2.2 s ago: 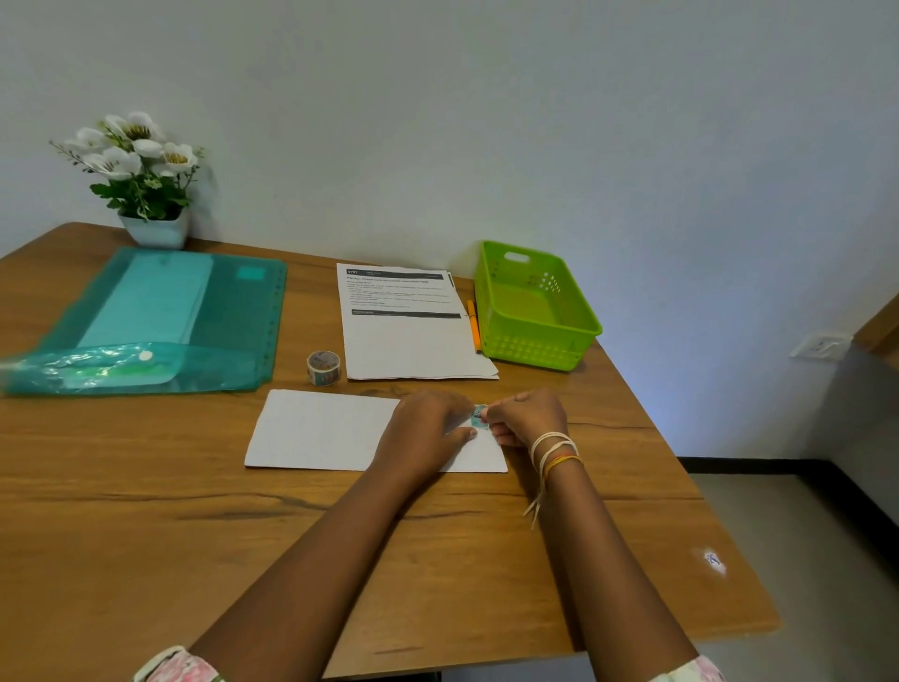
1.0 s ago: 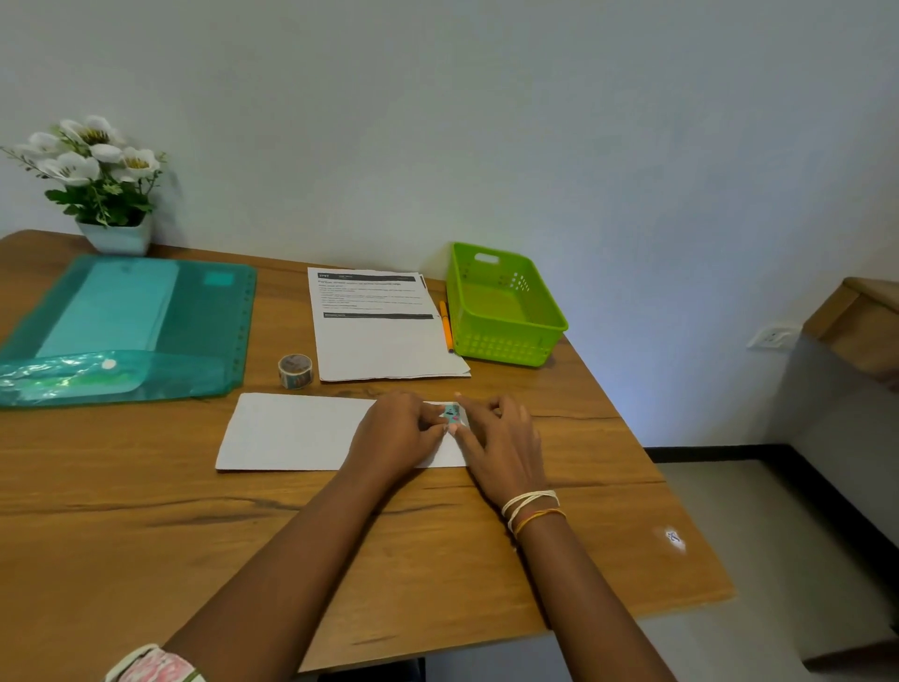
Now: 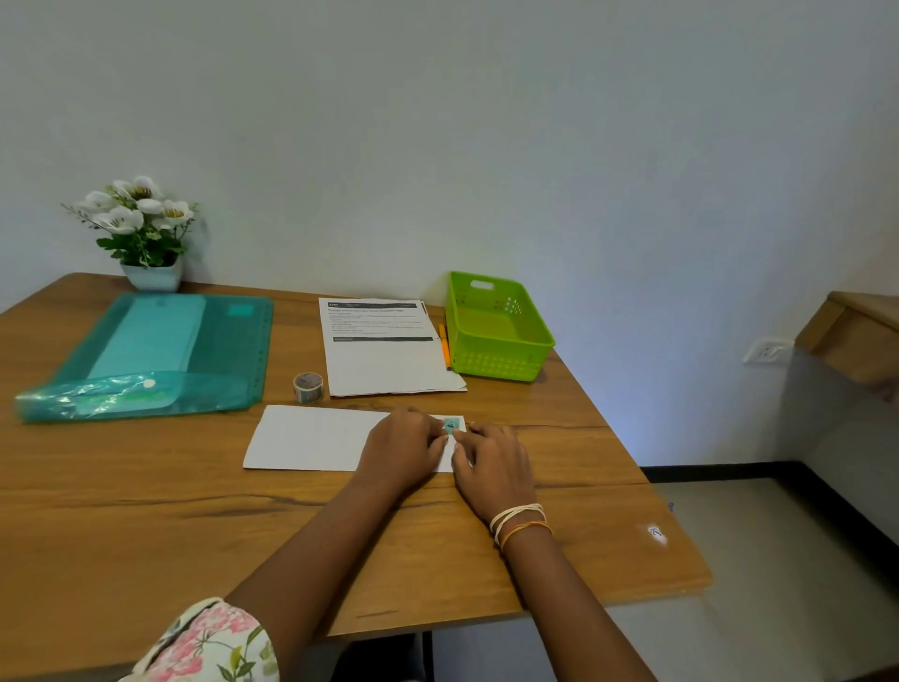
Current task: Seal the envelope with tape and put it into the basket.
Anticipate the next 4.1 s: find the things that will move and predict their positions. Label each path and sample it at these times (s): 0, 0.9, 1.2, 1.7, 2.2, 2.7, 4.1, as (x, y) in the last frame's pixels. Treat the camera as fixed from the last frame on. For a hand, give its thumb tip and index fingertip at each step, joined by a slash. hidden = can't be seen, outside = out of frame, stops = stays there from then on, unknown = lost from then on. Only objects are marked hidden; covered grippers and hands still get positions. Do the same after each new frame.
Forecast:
white envelope: (351, 439) (398, 490) (420, 435) (491, 333) (493, 319) (497, 322) (488, 329)
piece of patterned tape: (451, 423) (449, 408) (419, 345) (505, 259) (485, 257) hidden hidden
left hand: (447, 430)/(446, 421) (417, 435)/(372, 428) (418, 383)/(381, 382) (459, 372)/(440, 414) (477, 377)/(473, 381) (496, 336)/(483, 333) (303, 408)/(309, 400)
right hand: (459, 443)/(456, 430) (468, 431)/(481, 403) (456, 430)/(450, 429) (516, 348)/(516, 336) (502, 355)/(503, 350) (518, 343)/(517, 328) (337, 399)/(348, 375)

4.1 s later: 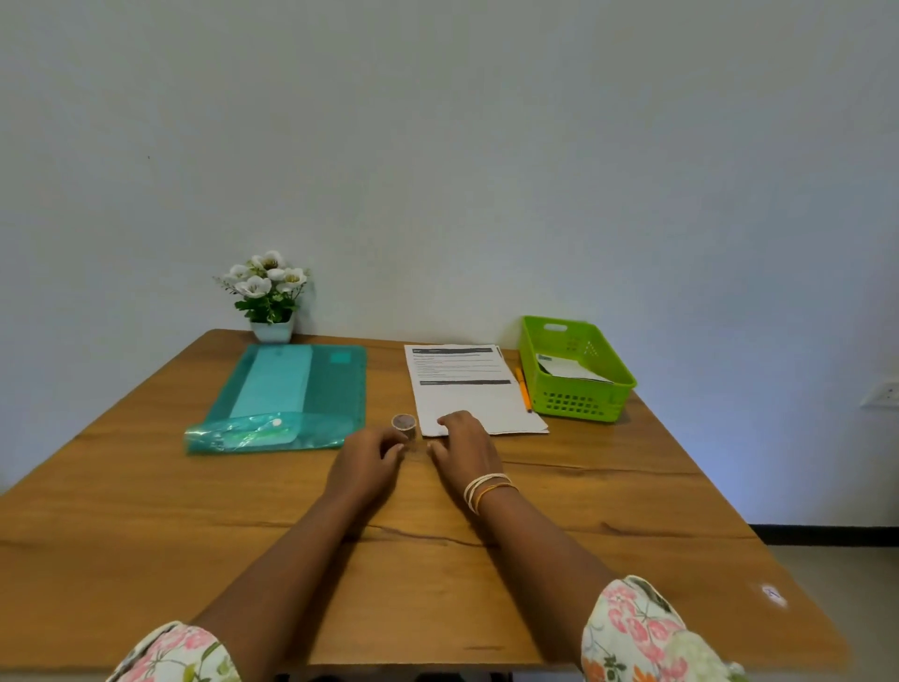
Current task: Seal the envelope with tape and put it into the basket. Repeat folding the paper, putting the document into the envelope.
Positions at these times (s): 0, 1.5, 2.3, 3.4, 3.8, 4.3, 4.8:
printed sheet of paper: (466, 387) (456, 452) (490, 492) (499, 508) stops
left hand: (401, 447)/(406, 438) (357, 422)/(379, 429) (378, 487)/(398, 487) (423, 495)/(428, 478) (420, 504)/(419, 478) (396, 476)/(396, 460) (388, 484)/(391, 485)
right hand: (431, 438)/(439, 416) (572, 473)/(570, 475) (433, 520)/(442, 487) (461, 490)/(455, 473) (450, 525)/(450, 497) (458, 519)/(454, 495) (457, 520)/(455, 495)

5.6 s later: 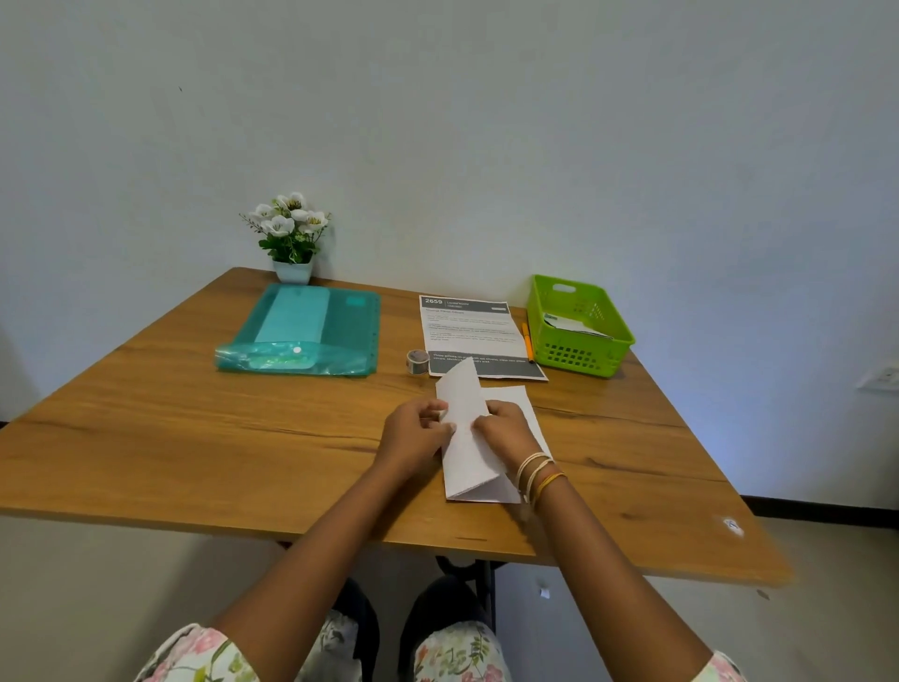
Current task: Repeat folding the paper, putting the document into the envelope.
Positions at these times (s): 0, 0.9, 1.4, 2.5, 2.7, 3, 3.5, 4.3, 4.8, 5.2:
printed sheet of paper: (485, 436) (472, 433) (481, 432) (470, 433) (471, 433) (492, 432) (481, 428) (555, 414) stops
left hand: (451, 421)/(442, 401) (437, 406)/(433, 376) (463, 421)/(464, 402) (417, 428)/(418, 396) (419, 427)/(418, 395) (456, 430)/(450, 392) (433, 426)/(436, 394) (443, 421)/(445, 391) (345, 407)/(348, 383) (312, 399)/(321, 384)
right hand: (476, 420)/(468, 412) (444, 409)/(470, 399) (500, 427)/(494, 403) (520, 443)/(528, 414) (522, 441)/(529, 414) (472, 439)/(479, 407) (528, 439)/(534, 411) (524, 419)/(535, 394) (410, 410)/(397, 397) (336, 363)/(344, 333)

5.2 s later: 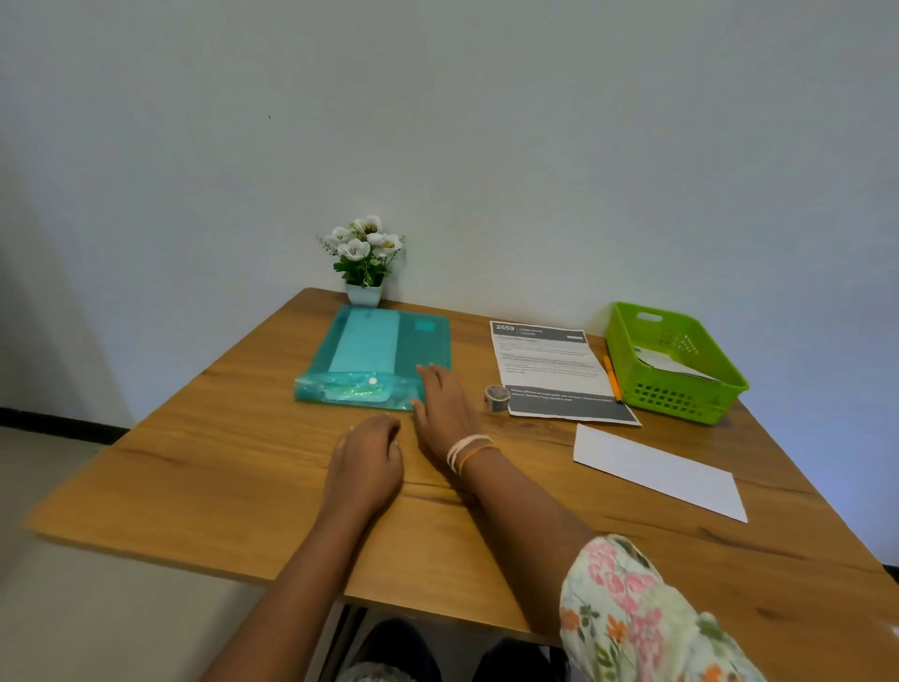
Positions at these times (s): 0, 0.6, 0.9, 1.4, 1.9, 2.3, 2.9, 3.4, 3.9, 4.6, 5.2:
white envelope: hidden hidden hidden hidden (380, 373) (394, 385) (513, 327) (466, 402) (485, 443) (474, 431) (523, 413)
teal plastic folder: (379, 359) (400, 370) (401, 376) (400, 377) (407, 377) (410, 368) (405, 372) (386, 369) (358, 362) stops
left hand: (393, 440)/(401, 422) (369, 436)/(384, 414) (371, 428)/(367, 426) (364, 440)/(349, 411) (373, 445)/(359, 399) (375, 423)/(366, 417) (420, 439)/(422, 398) (425, 436)/(396, 401) (410, 421)/(366, 387) (534, 495)/(518, 448) (526, 480)/(524, 468)
right hand: (415, 399)/(423, 366) (445, 421)/(432, 411) (453, 450)/(438, 428) (427, 419)/(431, 413) (408, 397)/(408, 400) (434, 402)/(440, 403) (600, 317)/(600, 289) (529, 425)/(514, 415) (559, 509)/(540, 498) (558, 506)/(539, 498) (614, 458)/(600, 445)

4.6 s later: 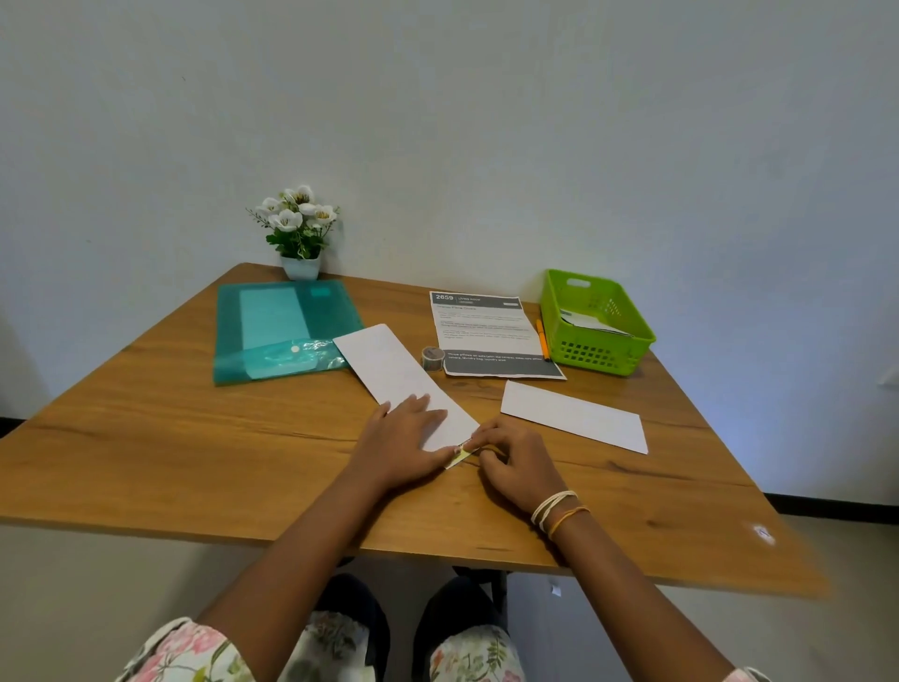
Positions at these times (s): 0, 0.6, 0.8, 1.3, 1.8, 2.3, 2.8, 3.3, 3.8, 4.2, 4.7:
printed sheet of paper: (575, 416) (578, 417) (563, 413) (559, 449) (556, 468) (530, 473) (500, 480) (472, 456) (460, 439) (447, 424) (452, 422)
white envelope: (403, 388) (448, 369) (443, 367) (424, 382) (425, 382) (425, 378) stops
left hand: (458, 442)/(447, 403) (452, 429)/(451, 420) (461, 431)/(463, 407) (454, 421)/(452, 407) (456, 429)/(451, 413) (452, 419)/(452, 410) (450, 417)/(449, 409) (448, 418)/(445, 411) (440, 411)/(438, 407) stops
right hand: (481, 450)/(463, 445) (533, 406)/(522, 395) (546, 412)/(560, 394) (528, 429)/(560, 419) (523, 433)/(528, 429) (506, 454)/(528, 447) (469, 427)/(481, 433) (467, 429)/(480, 425) (469, 463)/(465, 438) (454, 422)/(458, 418) (469, 433)/(455, 405)

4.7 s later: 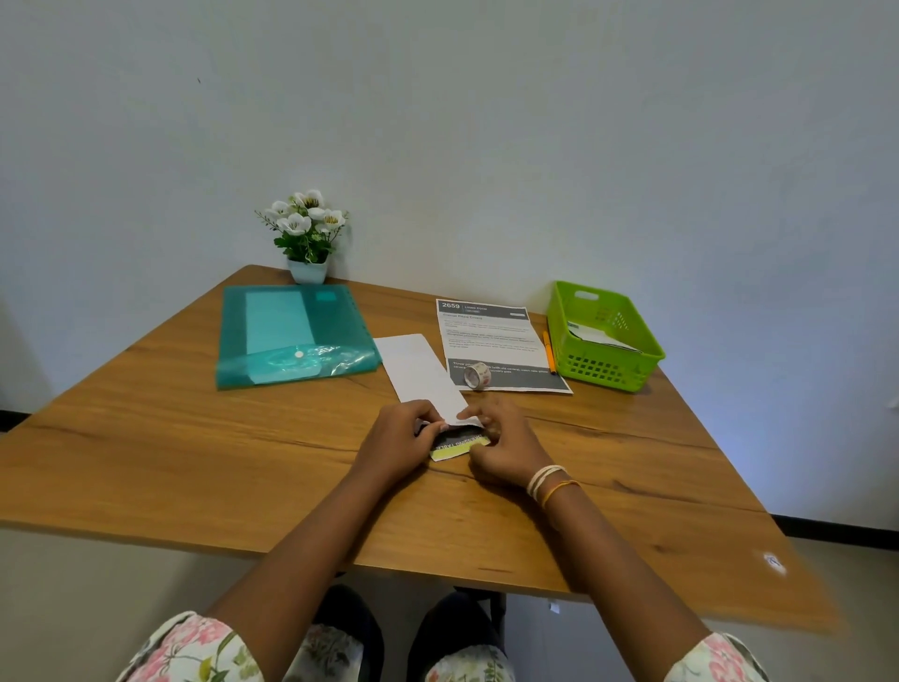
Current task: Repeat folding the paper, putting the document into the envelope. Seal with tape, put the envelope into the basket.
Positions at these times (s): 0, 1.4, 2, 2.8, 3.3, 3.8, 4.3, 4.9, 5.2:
white envelope: (424, 384) (425, 388) (421, 376) (450, 403) (462, 417) (454, 415) stops
roll of patterned tape: (478, 375) (478, 375) (478, 375) (478, 375) (478, 375) (498, 351) (484, 324) (486, 311) (482, 307)
left hand: (441, 422)/(444, 421) (447, 458)/(460, 424) (437, 439)/(439, 405) (370, 403)/(376, 397) (383, 395)/(375, 396) (446, 369)/(450, 354) (461, 377)/(471, 363) (464, 380)/(471, 376) (466, 378)/(474, 373)
right hand: (473, 447)/(460, 417) (467, 430)/(483, 432) (450, 407)/(453, 408) (528, 398)/(544, 392) (538, 433)/(542, 442) (469, 374)/(486, 370) (477, 378)/(472, 361) (470, 376)/(477, 357) (473, 371)/(476, 363)

